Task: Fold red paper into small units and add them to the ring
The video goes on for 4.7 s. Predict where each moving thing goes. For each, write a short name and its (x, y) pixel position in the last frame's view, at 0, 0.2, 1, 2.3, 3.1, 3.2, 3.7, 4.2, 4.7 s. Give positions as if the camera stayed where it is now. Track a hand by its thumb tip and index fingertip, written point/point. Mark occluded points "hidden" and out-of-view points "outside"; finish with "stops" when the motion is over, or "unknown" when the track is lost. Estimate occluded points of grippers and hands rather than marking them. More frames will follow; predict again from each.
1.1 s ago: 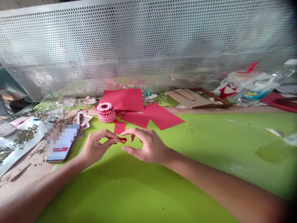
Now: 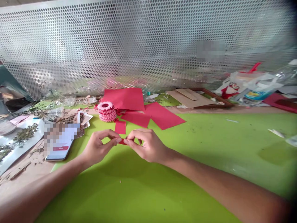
left hand: (121, 139)/(121, 142) (120, 138)/(120, 141) (120, 140)/(120, 144) (120, 139)/(121, 138) (123, 147)/(122, 144) (123, 145)/(121, 141) (118, 138)/(118, 139) (119, 150)/(123, 148) (120, 154)/(123, 149)
right hand: (126, 141)/(129, 145) (125, 142)/(128, 145) (126, 135)/(130, 143) (124, 143)/(134, 153) (129, 139)/(130, 140) (130, 140)/(131, 142) (130, 139)/(128, 139) (126, 148)/(128, 147) (130, 147)/(127, 148)

